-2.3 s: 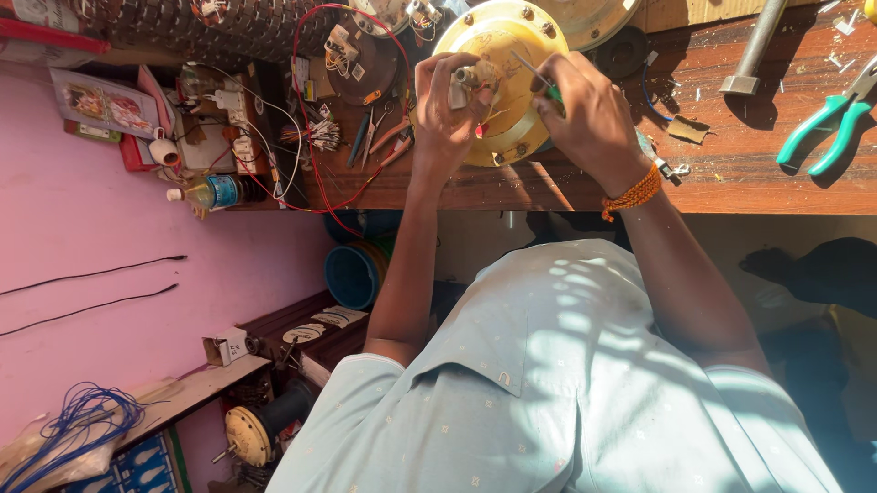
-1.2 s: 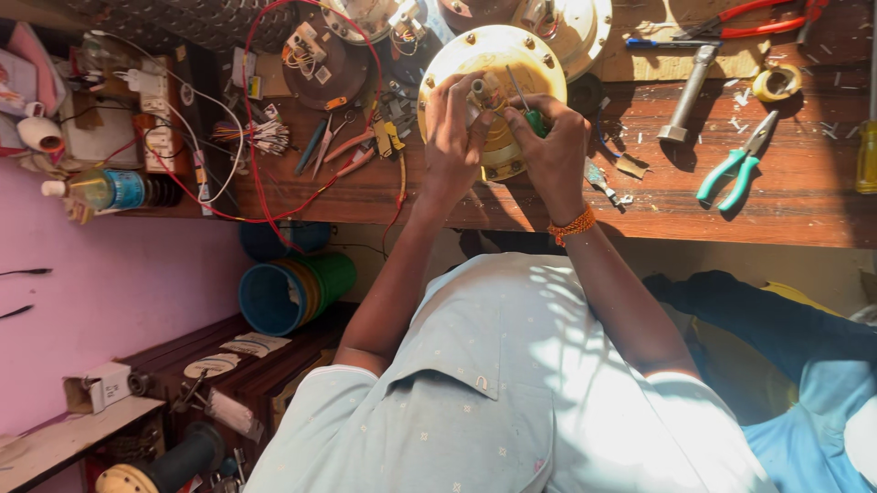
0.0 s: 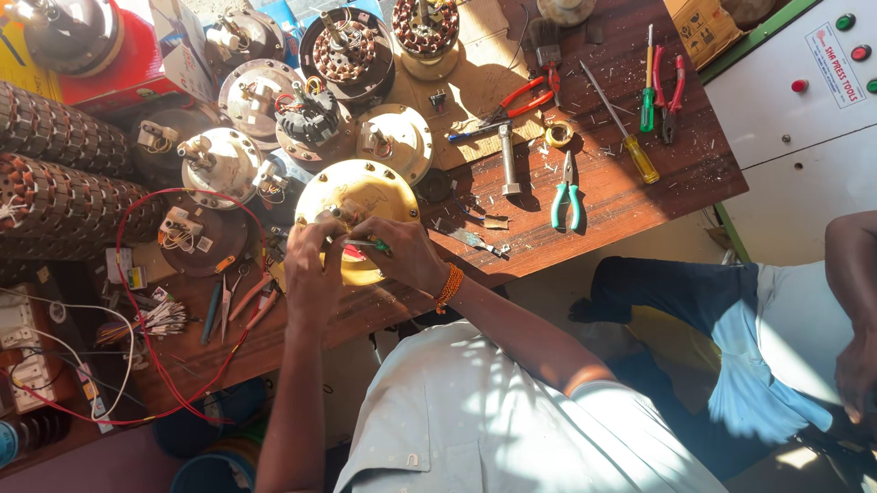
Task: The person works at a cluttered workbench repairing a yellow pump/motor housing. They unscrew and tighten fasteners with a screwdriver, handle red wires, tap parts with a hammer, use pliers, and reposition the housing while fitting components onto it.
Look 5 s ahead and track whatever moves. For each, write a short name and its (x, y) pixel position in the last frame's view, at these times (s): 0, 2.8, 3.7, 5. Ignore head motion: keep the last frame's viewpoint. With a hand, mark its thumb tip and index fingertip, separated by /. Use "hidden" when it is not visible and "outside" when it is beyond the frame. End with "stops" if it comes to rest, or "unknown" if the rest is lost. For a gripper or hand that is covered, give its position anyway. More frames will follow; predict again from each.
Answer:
small green-handled screwdriver: (373, 246) (396, 186) (389, 209) (379, 201)
right hand: (356, 249)/(356, 235) (376, 189)/(379, 181) (366, 216)/(371, 208) (363, 212)/(370, 206)

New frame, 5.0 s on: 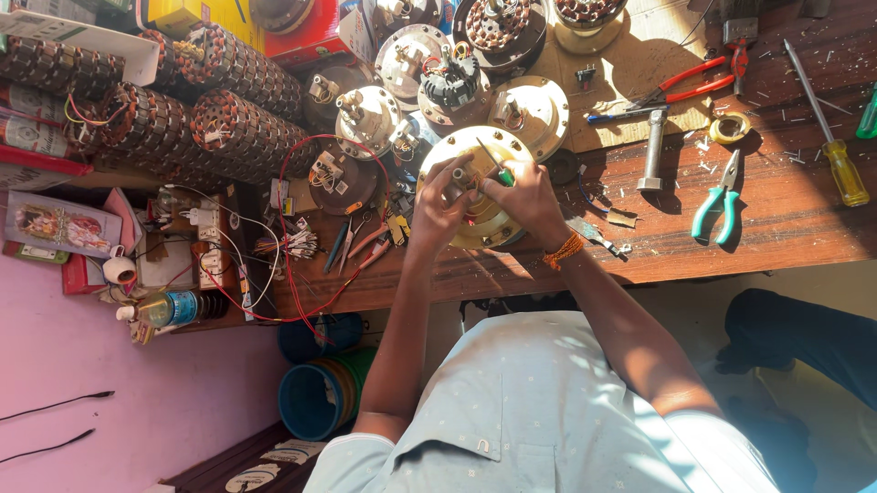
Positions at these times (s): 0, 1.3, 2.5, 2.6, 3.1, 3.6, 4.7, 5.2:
small green-handled screwdriver: (502, 174) (517, 170) (521, 165) (522, 164) (620, 191) (641, 183) (524, 184) (524, 180)
left hand: (477, 195)/(470, 155) (488, 182)/(483, 152) (483, 176)/(475, 164) (486, 177)/(477, 166) (487, 180)/(480, 156) (468, 191)/(471, 164) (455, 199)/(459, 176) (455, 199)/(459, 173)
right hand: (484, 182)/(492, 178) (497, 172)/(507, 170) (507, 170)/(507, 164) (510, 168)/(511, 166) (608, 201)/(622, 169) (616, 182)/(618, 168) (512, 173)/(540, 176) (519, 184)/(540, 174)

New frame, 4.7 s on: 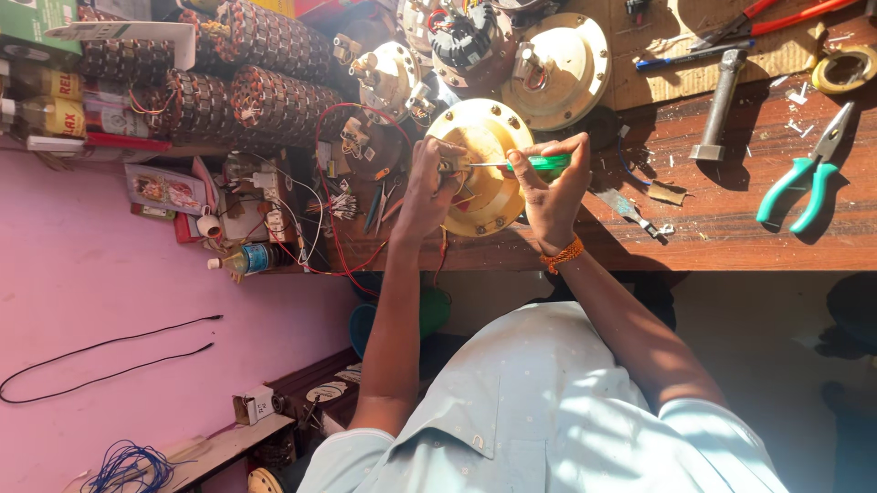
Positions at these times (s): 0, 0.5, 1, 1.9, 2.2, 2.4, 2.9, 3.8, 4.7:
small green-handled screwdriver: (528, 163) (523, 161) (540, 137) (558, 92) (550, 109) (553, 106) (552, 104) (545, 118) (552, 116)
yellow round motor housing: (478, 164) (478, 165) (489, 155) (498, 143) (488, 149) stops
left hand: (460, 177)/(460, 152) (459, 177)/(460, 150) (488, 150)/(479, 125) (505, 142)/(491, 112) (489, 145)/(479, 119) (485, 148)/(472, 107) (490, 144)/(476, 111) (487, 146)/(472, 111) (486, 145)/(478, 118)
right hand: (512, 151)/(548, 152) (517, 166)/(542, 154) (527, 147)/(557, 111) (540, 94)/(562, 59) (540, 117)/(560, 65) (535, 110)/(551, 75) (539, 116)/(556, 76) (531, 124)/(551, 94) (534, 119)/(565, 84)

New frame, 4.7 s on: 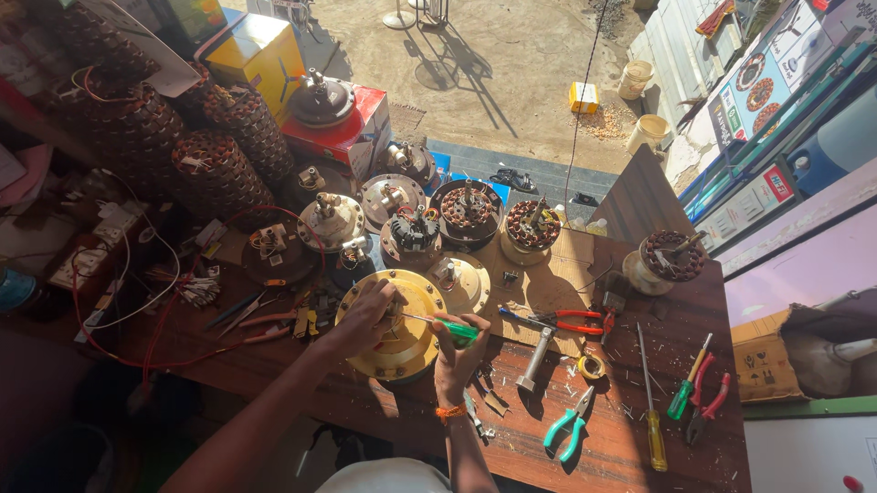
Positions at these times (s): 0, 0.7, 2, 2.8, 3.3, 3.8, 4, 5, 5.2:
small green-handled screwdriver: (449, 326) (457, 329) (429, 339) (495, 377) (486, 380) (437, 367) (429, 363) (429, 359) (429, 355)
left hand: (392, 321)/(400, 299) (398, 325)/(406, 298) (398, 325)/(405, 275) (419, 343)/(414, 298) (403, 349)/(403, 303) (383, 342)/(401, 319) (371, 352)/(399, 310) (380, 343)/(385, 296) (385, 356)/(383, 294)
right hand: (438, 321)/(465, 311) (445, 328)/(472, 317) (412, 333)/(415, 330) (500, 331)/(495, 332) (491, 375)/(482, 370) (423, 363)/(429, 354) (420, 366)/(425, 353) (417, 358)/(425, 348) (425, 345)/(427, 347)

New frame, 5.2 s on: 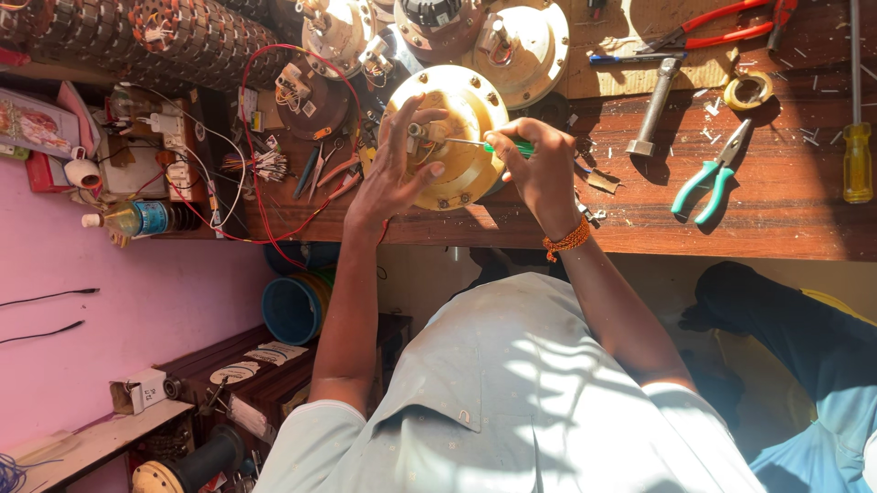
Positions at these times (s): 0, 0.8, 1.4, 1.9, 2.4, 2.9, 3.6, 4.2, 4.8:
small green-handled screwdriver: (499, 147) (490, 144) (489, 139) (508, 174) (487, 142) (478, 147) (471, 128) (480, 124) (468, 125)
left hand: (445, 166)/(415, 93) (435, 171)/(423, 99) (437, 164)/(417, 95) (446, 154)/(413, 107) (446, 154)/(412, 111) (439, 154)/(401, 113) (430, 152)/(391, 110) (446, 157)/(424, 96) (436, 150)/(433, 85)
right hand: (489, 136)/(494, 137) (479, 148)/(499, 131) (492, 147)/(474, 100) (476, 161)/(486, 157) (452, 131)/(460, 124) (451, 143)/(460, 140) (448, 130)/(456, 129) (459, 128)/(471, 115) (462, 129)/(458, 120)

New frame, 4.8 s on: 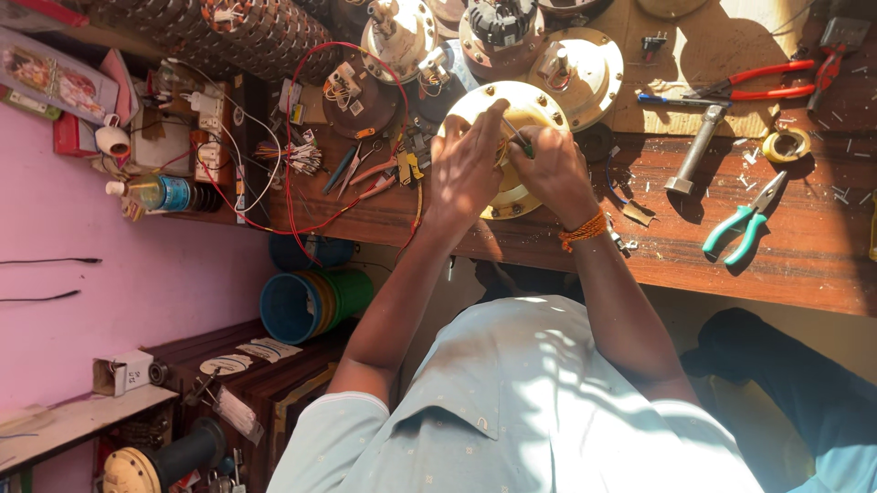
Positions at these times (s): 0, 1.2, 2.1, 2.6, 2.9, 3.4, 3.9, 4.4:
small green-handled screwdriver: (523, 144) (546, 128) (543, 110) (533, 119) (537, 113) (627, 143) (579, 144) (562, 161)
left hand: (490, 163)/(502, 101) (501, 155)/(489, 117) (502, 143)/(493, 118) (497, 158)/(492, 125) (493, 148)/(487, 128) (488, 154)/(502, 119) (487, 155)/(504, 129) (484, 157)/(492, 133)
right hand: (517, 147)/(515, 138) (508, 149)/(515, 145) (509, 139)/(516, 133) (505, 148)/(510, 142) (509, 148)/(511, 136) (624, 150)/(635, 128) (575, 140)/(611, 110) (559, 150)/(579, 154)

